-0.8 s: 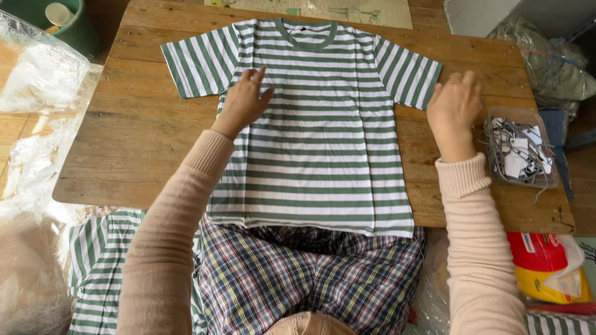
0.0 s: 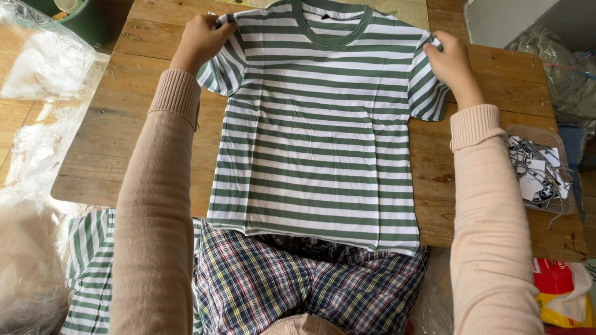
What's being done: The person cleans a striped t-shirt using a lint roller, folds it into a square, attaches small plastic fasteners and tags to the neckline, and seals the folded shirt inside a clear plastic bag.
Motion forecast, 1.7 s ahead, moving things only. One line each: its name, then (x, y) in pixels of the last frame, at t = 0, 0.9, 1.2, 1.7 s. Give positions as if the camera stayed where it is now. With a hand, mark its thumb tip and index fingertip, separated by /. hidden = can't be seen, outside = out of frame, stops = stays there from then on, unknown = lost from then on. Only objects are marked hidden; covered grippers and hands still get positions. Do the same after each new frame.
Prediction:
white lint roller: hidden (474, 130) (417, 60) (431, 31)
left hand: (230, 29)/(218, 40) (324, 121)/(310, 87) stops
right hand: (424, 46)/(420, 43) (467, 157)/(490, 149) (426, 101)/(435, 91) (436, 57)/(443, 47)

